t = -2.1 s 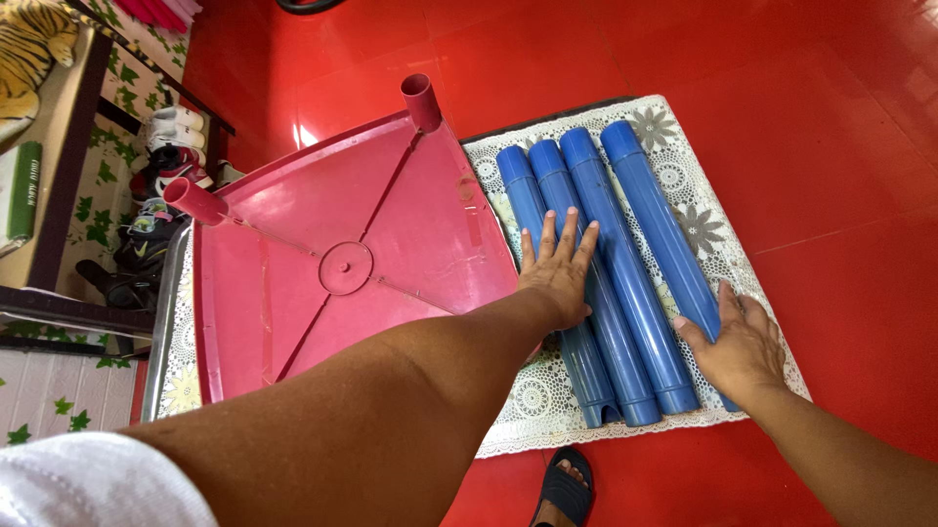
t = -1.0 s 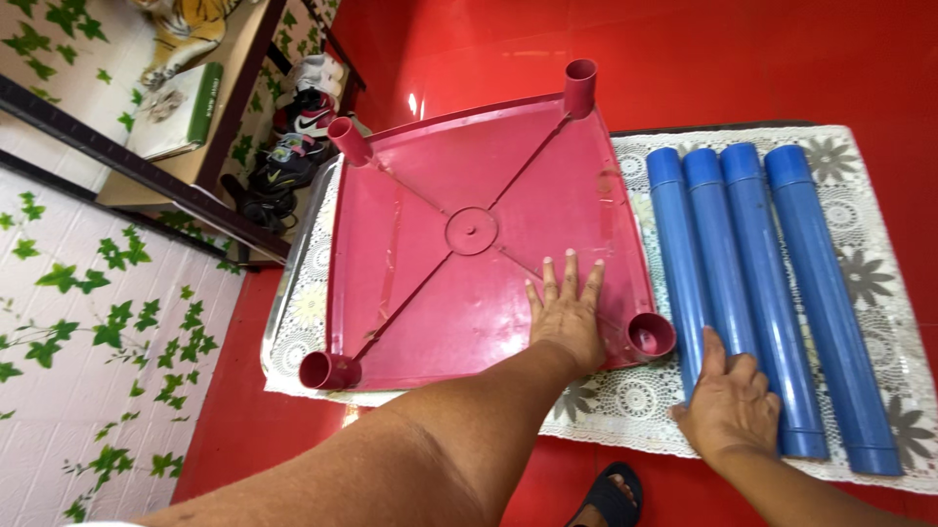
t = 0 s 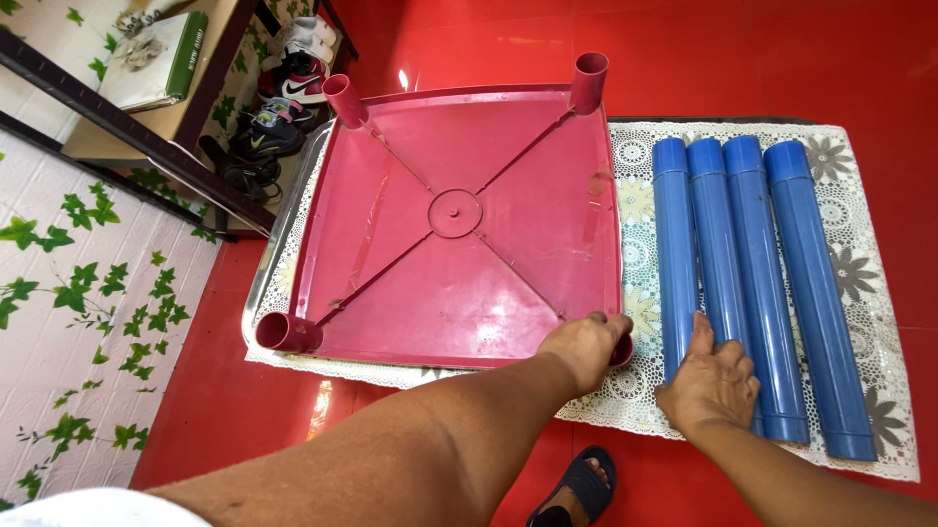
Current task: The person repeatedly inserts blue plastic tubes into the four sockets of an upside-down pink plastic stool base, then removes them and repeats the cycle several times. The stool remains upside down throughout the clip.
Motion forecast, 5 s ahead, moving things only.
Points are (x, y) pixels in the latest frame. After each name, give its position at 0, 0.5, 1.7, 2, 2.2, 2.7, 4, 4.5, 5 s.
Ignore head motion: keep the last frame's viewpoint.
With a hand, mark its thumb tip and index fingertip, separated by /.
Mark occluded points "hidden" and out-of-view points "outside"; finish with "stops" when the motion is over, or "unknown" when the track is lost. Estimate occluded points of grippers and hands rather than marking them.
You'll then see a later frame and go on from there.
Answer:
blue plastic tube: (679, 275) (687, 248) outside outside outside outside outside outside outside
blue plastic tube: (720, 275) (720, 275) (720, 275) (720, 275) (720, 275) (720, 275) (720, 275) (720, 275) (717, 307)
left hand: (593, 358)/(618, 333) (590, 370)/(604, 292) outside outside outside outside outside (677, 128)/(643, 66) (706, 256)/(690, 184)
right hand: (657, 392)/(707, 313) (666, 347)/(725, 266) outside outside outside outside outside (776, 134)/(821, 76) (750, 387)/(791, 356)

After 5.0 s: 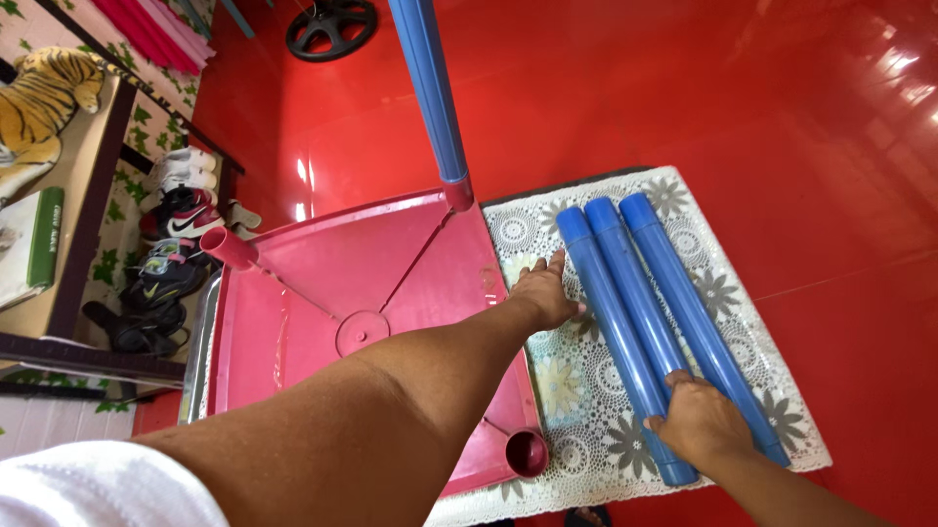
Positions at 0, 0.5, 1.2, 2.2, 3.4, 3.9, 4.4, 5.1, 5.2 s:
blue plastic tube: (619, 337) (596, 348) (637, 238) (159, 33) (120, 135) (123, 135) (122, 137) (99, 164) (99, 164)
left hand: (584, 310)/(555, 247) (562, 330)/(541, 267) (591, 278)/(586, 176) (231, 163)/(169, 126) (144, 181)/(129, 167) (165, 181)/(149, 172) (173, 181)/(158, 173) (209, 205)/(124, 155) (233, 201)/(153, 141)
right hand: (648, 425)/(674, 383) (615, 445)/(651, 421) (702, 276)/(701, 226) outside outside outside outside (153, 162)/(135, 44) (215, 175)/(205, 62)

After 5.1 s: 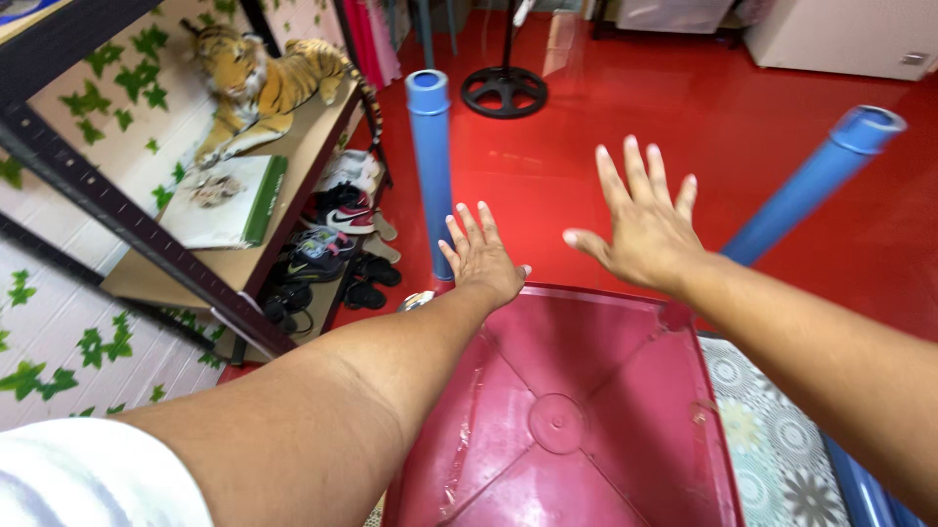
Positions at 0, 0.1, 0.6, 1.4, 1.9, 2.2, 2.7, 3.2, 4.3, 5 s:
blue plastic tube: (857, 490) (857, 490) (857, 490) (857, 490) outside (916, 526) outside (712, 376) outside outside
left hand: (526, 271)/(477, 203) (560, 280)/(516, 204) (809, 415)/(788, 312) outside/(870, 490) outside/(872, 523) outside/(904, 486) outside outside/(655, 455) outside outside
right hand: (566, 243)/(606, 149) (617, 274)/(660, 183) (918, 526)/outside outside outside outside outside outside outside outside

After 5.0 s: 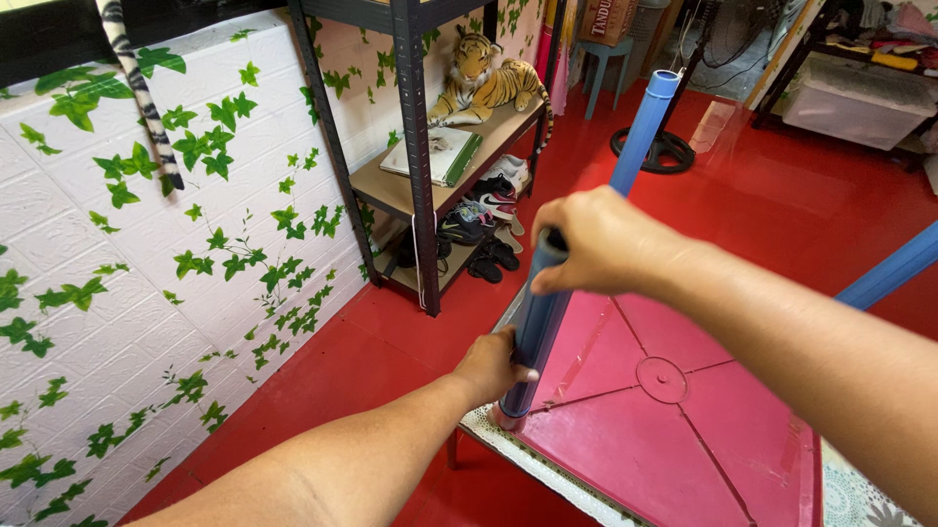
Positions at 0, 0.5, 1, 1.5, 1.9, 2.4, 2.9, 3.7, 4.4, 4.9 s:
blue plastic tube: (535, 329) (530, 337) (497, 341) stops
left hand: (533, 377)/(520, 336) (523, 438)/(489, 394) (643, 463)/(607, 376) (838, 507)/(832, 398) outside outside outside outside outside outside
right hand: (542, 291)/(553, 251) (548, 338)/(549, 218) (706, 431)/(743, 327) outside outside outside outside outside outside outside

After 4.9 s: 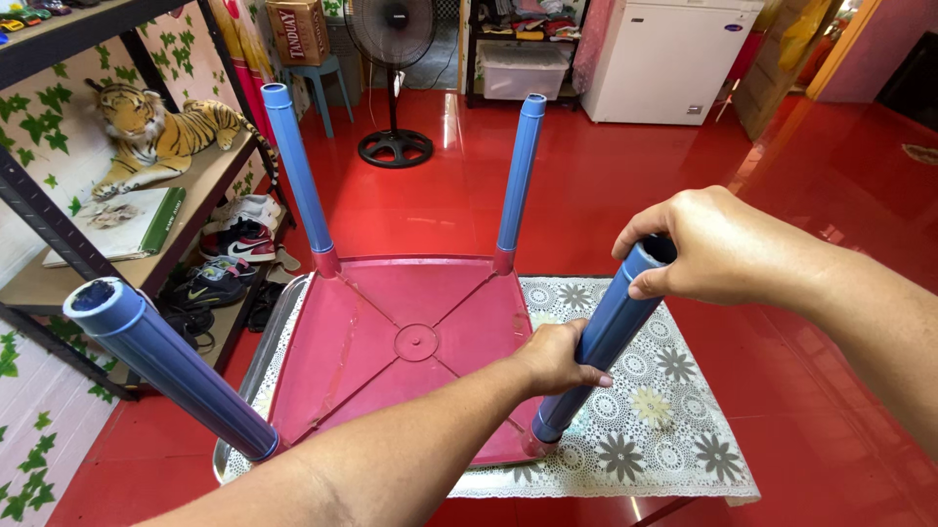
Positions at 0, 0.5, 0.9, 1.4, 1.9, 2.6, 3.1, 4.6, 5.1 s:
pink plastic stool base: (416, 343) (416, 343) (416, 343) (416, 343) (418, 348) (438, 337) (440, 338) (426, 341) (426, 341)
blue plastic tube: (519, 176) (519, 176) (519, 176) (519, 176) (519, 176) (545, 185) (543, 181) (533, 173) (533, 173)
blue plastic tube: (299, 173) (299, 173) (299, 173) (299, 173) (299, 173) (340, 168) (338, 168) (321, 165) (321, 165)
blue plastic tube: (179, 373) (179, 373) (179, 373) (179, 373) (211, 369) (258, 339) (258, 349) (273, 346) (260, 348)
blue plastic tube: (602, 340) (593, 357) (589, 361) (586, 373) (586, 388) (615, 371) (625, 359) (577, 396) (577, 396)
left hand: (610, 390)/(592, 340) (601, 405)/(585, 354) (594, 405)/(572, 347) (442, 395)/(410, 357) (244, 382)/(198, 393) (281, 349)/(251, 343) (279, 365)/(245, 348) (268, 358)/(224, 307) (257, 340)/(251, 299)
right hand: (629, 296)/(622, 253) (613, 326)/(609, 289) (604, 326)/(600, 289) (607, 339)/(609, 279) (620, 350)/(635, 307) (655, 335)/(667, 292) (661, 318)/(669, 274) (278, 321)/(261, 211) (150, 276)/(251, 271)

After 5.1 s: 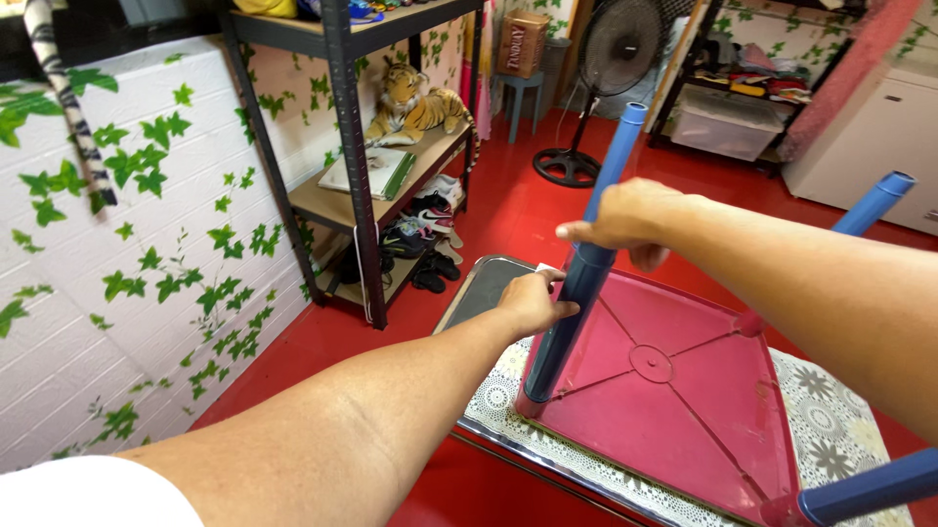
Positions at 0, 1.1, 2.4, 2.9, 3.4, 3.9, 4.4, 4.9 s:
blue plastic tube: (879, 487) (879, 487) (879, 487) (879, 487) (879, 487) (902, 459) (902, 451) (908, 460)
left hand: (576, 312)/(563, 275) (584, 323)/(559, 286) (647, 400)/(608, 321) (759, 354)/(743, 250) (934, 442)/(896, 313) outside/(917, 404) outside/(907, 424) outside/(913, 438)
right hand: (562, 235)/(632, 253) (584, 261)/(575, 244) (648, 332)/(675, 247) (809, 380)/(844, 286) outside outside outside outside

